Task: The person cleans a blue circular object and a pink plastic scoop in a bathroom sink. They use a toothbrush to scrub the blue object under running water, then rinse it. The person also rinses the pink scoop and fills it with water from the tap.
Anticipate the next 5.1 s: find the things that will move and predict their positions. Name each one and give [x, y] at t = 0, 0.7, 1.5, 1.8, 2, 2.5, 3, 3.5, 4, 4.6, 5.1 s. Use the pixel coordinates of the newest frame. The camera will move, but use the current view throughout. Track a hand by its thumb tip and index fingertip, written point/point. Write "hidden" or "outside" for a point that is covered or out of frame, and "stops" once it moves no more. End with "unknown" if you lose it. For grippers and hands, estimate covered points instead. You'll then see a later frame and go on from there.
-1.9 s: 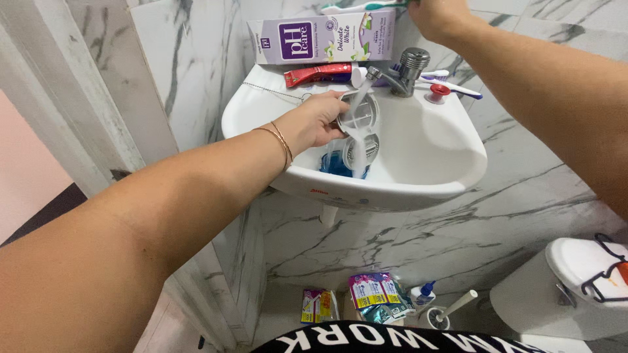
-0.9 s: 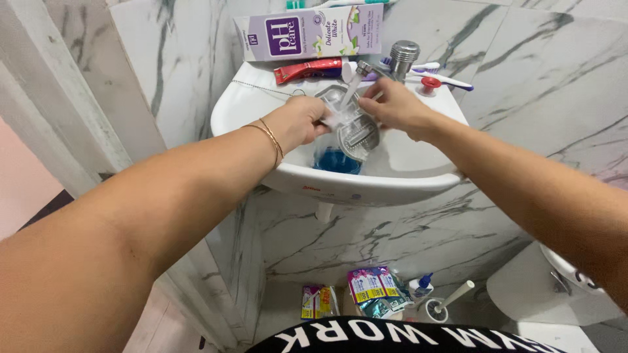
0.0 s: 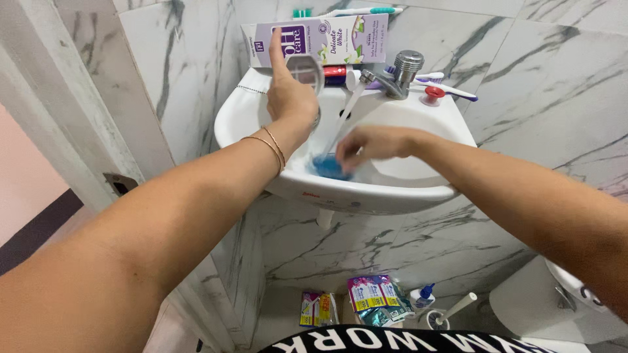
blue round plastic case: [333, 167] [344, 111] [345, 122] [337, 114] [337, 122] [344, 123] [343, 128] [353, 101] [364, 101] [620, 152] [567, 213]
gray hinged strainer basket: [305, 83] [323, 146] [309, 152] [334, 156] [337, 159] [339, 159] [315, 158] [320, 138] [338, 140] [557, 198] [544, 235]
chrome tap knob: [408, 61] [408, 61] [408, 61] [408, 61] [408, 61] [408, 61] [402, 60] [394, 60] [409, 64] stops
left hand: [295, 88]/[278, 32] [333, 94]/[327, 105] [327, 107]/[319, 111] [332, 112]/[331, 124] [334, 117]/[337, 124] [335, 115]/[336, 123] [340, 121]/[339, 117] [347, 95]/[347, 88] [356, 92]/[354, 78] [592, 140]/[589, 116] [565, 201]/[560, 195]
right hand: [346, 166]/[341, 164] [364, 86]/[352, 95] [360, 116]/[349, 98] [352, 109]/[342, 89] [347, 112]/[339, 106] [380, 103]/[376, 94] [413, 66]/[388, 58] [393, 64]/[396, 55] [409, 99]/[404, 93] [605, 124]/[581, 113] [620, 196]/[608, 193]

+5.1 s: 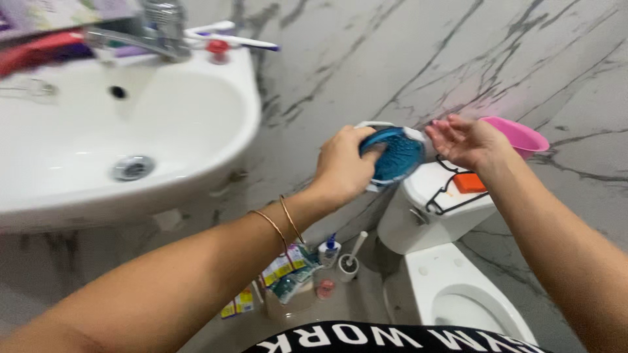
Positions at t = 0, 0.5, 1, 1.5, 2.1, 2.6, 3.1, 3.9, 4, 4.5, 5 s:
blue round plastic case: [392, 155] [384, 150] [357, 148] [319, 178] [147, 297] outside [100, 348] [330, 286] [335, 287] [365, 294] [425, 306]
gray hinged strainer basket: [375, 184] [363, 130] [348, 174] [295, 162] [103, 285] outside outside [314, 324] [318, 325] [344, 327] [400, 331]
pink plastic scoop: [514, 137] [514, 137] [511, 124] [468, 112] [213, 323] outside outside outside [417, 352] [450, 349] [495, 342]
left hand: [385, 145]/[383, 139] [377, 141]/[373, 138] [348, 142]/[345, 141] [312, 176]/[308, 170] [132, 296]/[133, 281] outside [75, 348]/[81, 321] [322, 278]/[323, 258] [328, 280]/[329, 260] [360, 285]/[361, 268] [419, 296]/[422, 283]
right hand: [455, 119]/[448, 118] [458, 118]/[452, 129] [472, 118]/[466, 117] [442, 155]/[429, 149] [312, 323]/[291, 317] [249, 334]/[235, 339] [301, 337]/[277, 342] [446, 344]/[417, 335] [446, 340]/[419, 331] [460, 350]/[431, 341] outside

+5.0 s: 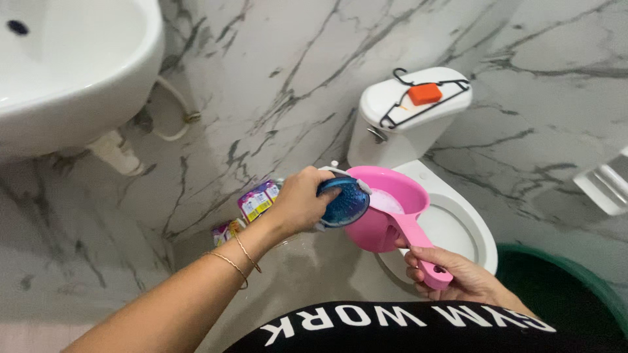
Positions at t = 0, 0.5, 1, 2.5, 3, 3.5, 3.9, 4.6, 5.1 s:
blue round plastic case: [343, 200] [402, 219] [432, 226] [363, 202] [302, 173] outside outside outside outside
gray hinged strainer basket: [323, 225] hidden hidden [344, 226] [286, 146] outside outside outside outside
pink plastic scoop: [387, 208] [456, 254] [505, 309] [515, 196] [395, 88] outside outside outside outside
left hand: [336, 192]/[341, 182] [400, 207]/[405, 201] [431, 214]/[434, 209] [360, 192]/[361, 182] [292, 166]/[290, 153] outside outside outside outside
right hand: [415, 249]/[398, 245] [458, 275]/[446, 271] [492, 332]/[484, 329] [498, 243]/[500, 242] [453, 169]/[432, 162] [256, 11]/[220, 28] outside outside outside

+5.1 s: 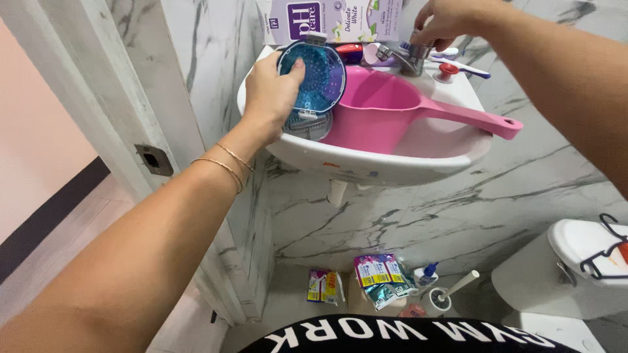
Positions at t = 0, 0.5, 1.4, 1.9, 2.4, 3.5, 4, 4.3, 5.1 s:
blue round plastic case: [312, 76] [308, 80] [305, 79] [283, 61] [277, 59] [289, 73] [340, 10] [358, 95] hidden
gray hinged strainer basket: [308, 124] [310, 122] [303, 122] [296, 110] [294, 109] [297, 118] [352, 57] [361, 107] [355, 90]
pink plastic scoop: [373, 108] [373, 108] [373, 108] [368, 75] [379, 56] [372, 120] stops
left hand: [302, 61]/[300, 59] [298, 68]/[296, 68] [298, 68]/[295, 66] [272, 54]/[273, 57] [263, 51]/[267, 53] [278, 60]/[279, 58] [324, 9]/[327, 9] [352, 86]/[349, 83] [351, 68]/[357, 60]
right hand: [416, 44]/[421, 34] [428, 53]/[405, 42] [341, 78]/[332, 86] [395, 54]/[388, 52] [425, 5]/[412, 11] [375, 82]/[367, 86] [371, 70]/[360, 62] [375, 74]/[368, 75] [375, 69]/[362, 68]

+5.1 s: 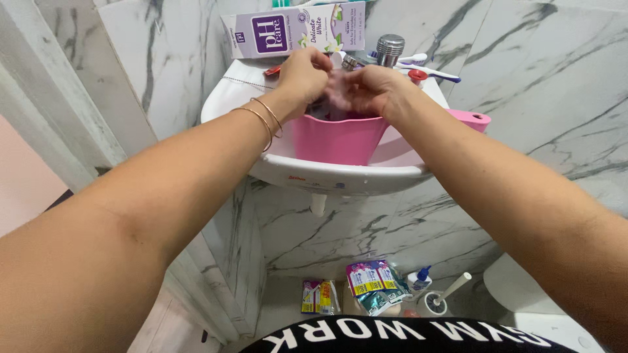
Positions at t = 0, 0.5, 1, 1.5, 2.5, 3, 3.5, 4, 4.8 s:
gray hinged strainer basket: [319, 108] [319, 108] [319, 108] [319, 108] [319, 108] [319, 108] [319, 108] [319, 108] [342, 76]
pink plastic scoop: [339, 133] [339, 133] [339, 133] [339, 133] [337, 128] [340, 123] [340, 116] [338, 119] [333, 122]
left hand: [322, 76]/[328, 67] [341, 105]/[346, 88] [353, 101]/[356, 94] [351, 92]/[347, 88] [327, 117]/[318, 103] [344, 140]/[335, 118] [351, 147]/[336, 127] [348, 147]/[320, 156] [347, 147]/[319, 158]
right hand: [348, 75]/[335, 74] [347, 73]/[333, 72] [344, 83]/[333, 79] [336, 82]/[325, 81] [371, 147]/[357, 135] [363, 157]/[358, 145] [356, 146]/[351, 143] [357, 147]/[361, 151] [356, 72]/[351, 66]

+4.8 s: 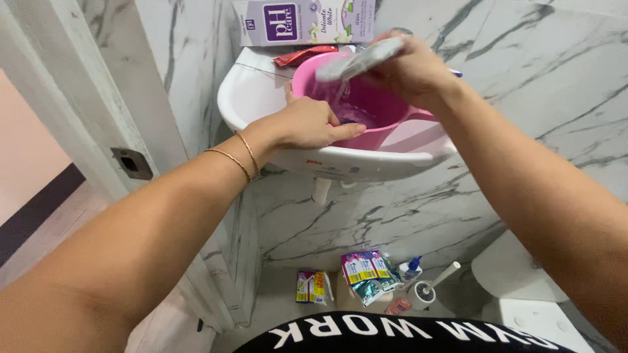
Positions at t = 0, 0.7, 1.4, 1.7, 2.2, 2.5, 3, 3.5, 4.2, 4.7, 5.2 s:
gray hinged strainer basket: [359, 61] [352, 69] [341, 116] hidden hidden hidden hidden hidden hidden [343, 115] hidden
left hand: [359, 132]/[328, 144] [360, 133]/[333, 141] [361, 133]/[330, 143] [361, 129]/[342, 120] [360, 126]/[352, 113] [359, 124]/[348, 126] [358, 124]/[350, 120] [355, 125]/[345, 95] [354, 124]/[345, 106] [351, 124]/[337, 72] [327, 95]/[295, 78]
right hand: [368, 60]/[364, 53] [367, 67]/[365, 65] [354, 126]/[348, 119] [355, 127]/[346, 122] [352, 126]/[344, 121] [353, 131]/[346, 131] [352, 129]/[345, 128] [346, 127]/[337, 111] [346, 128]/[340, 114] [357, 109]/[359, 69] [376, 98]/[376, 79]

